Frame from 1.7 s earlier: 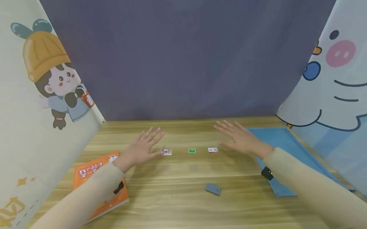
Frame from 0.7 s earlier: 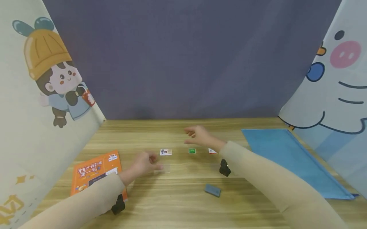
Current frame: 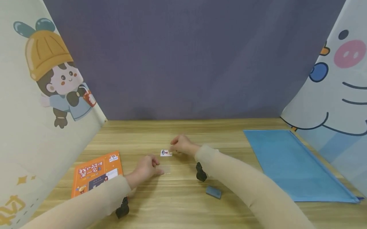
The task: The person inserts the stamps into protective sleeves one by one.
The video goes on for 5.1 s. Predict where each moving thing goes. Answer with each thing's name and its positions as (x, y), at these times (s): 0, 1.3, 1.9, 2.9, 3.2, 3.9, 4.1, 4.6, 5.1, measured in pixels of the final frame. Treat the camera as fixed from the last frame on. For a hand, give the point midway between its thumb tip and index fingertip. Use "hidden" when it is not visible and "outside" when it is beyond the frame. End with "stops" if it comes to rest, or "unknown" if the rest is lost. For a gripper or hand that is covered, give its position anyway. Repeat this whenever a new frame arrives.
white illustrated stamp: (166, 153) (166, 153) (166, 153) (169, 146) (170, 140) (184, 127) (189, 125) (198, 120) (201, 120)
larger clear plastic sleeve: (165, 169) (164, 169) (164, 170) (163, 160) (166, 149) (168, 137) (171, 135) (177, 126) (180, 124)
left hand: (161, 171) (163, 173) (163, 174) (164, 158) (164, 151) (170, 142) (173, 138) (179, 128) (183, 126)
right hand: (171, 149) (169, 155) (169, 156) (170, 148) (172, 141) (188, 127) (193, 123) (203, 119) (206, 120)

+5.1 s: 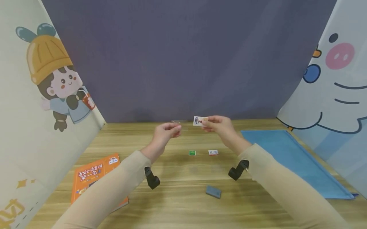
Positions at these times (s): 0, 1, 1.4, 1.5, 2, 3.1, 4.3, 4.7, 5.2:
larger clear plastic sleeve: (179, 125) (183, 124) (184, 123) (184, 124) (186, 123) (189, 124) (189, 125) (191, 125) (193, 125)
left hand: (182, 127) (186, 127) (187, 126) (187, 126) (189, 126) (194, 127) (193, 128) (195, 128) (191, 126)

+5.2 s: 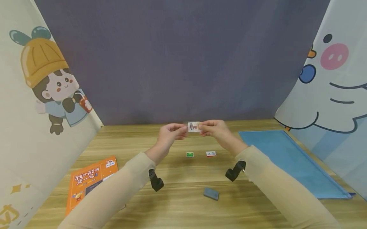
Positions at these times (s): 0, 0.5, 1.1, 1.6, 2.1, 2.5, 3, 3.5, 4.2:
white illustrated stamp: (195, 127) (193, 128) (193, 127) (192, 127) (191, 128) (191, 129) (189, 128) (189, 127) (186, 129)

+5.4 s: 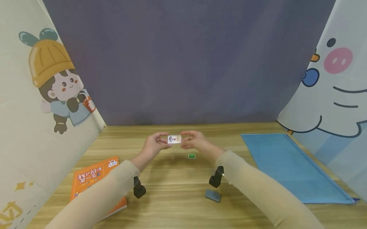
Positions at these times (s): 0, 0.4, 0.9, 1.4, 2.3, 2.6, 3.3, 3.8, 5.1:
white illustrated stamp: (174, 139) (170, 143) (167, 148) (167, 152) (166, 154) (166, 155) stops
larger clear plastic sleeve: (174, 139) (170, 143) (167, 148) (167, 152) (166, 154) (166, 155) stops
left hand: (171, 140) (166, 144) (164, 149) (164, 155) (163, 157) (163, 157) (162, 154) (174, 153) (194, 176)
right hand: (182, 140) (177, 144) (175, 150) (174, 155) (173, 157) (173, 157) (176, 152) (187, 147) (194, 157)

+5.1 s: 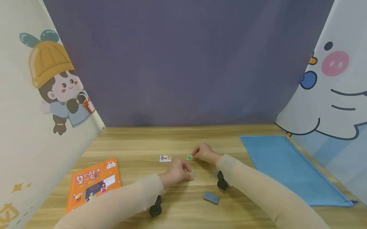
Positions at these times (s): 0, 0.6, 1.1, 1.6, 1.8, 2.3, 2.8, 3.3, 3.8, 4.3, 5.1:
green stamp: (190, 157) (190, 157) (190, 157) (193, 148) (192, 146) (192, 136) (192, 132) (192, 130) (190, 130) (190, 132) (191, 133)
smaller clear plastic sleeve: (192, 175) (192, 175) (192, 175) (194, 167) (192, 159) (186, 145) (183, 136) (182, 132) (182, 131) (185, 130) (185, 131)
left hand: (193, 177) (193, 179) (194, 178) (196, 167) (194, 159) (187, 146) (185, 137) (185, 134) (186, 133) stops
right hand: (193, 159) (193, 159) (194, 158) (196, 150) (195, 145) (195, 137) (195, 133) (195, 131) (194, 131) stops

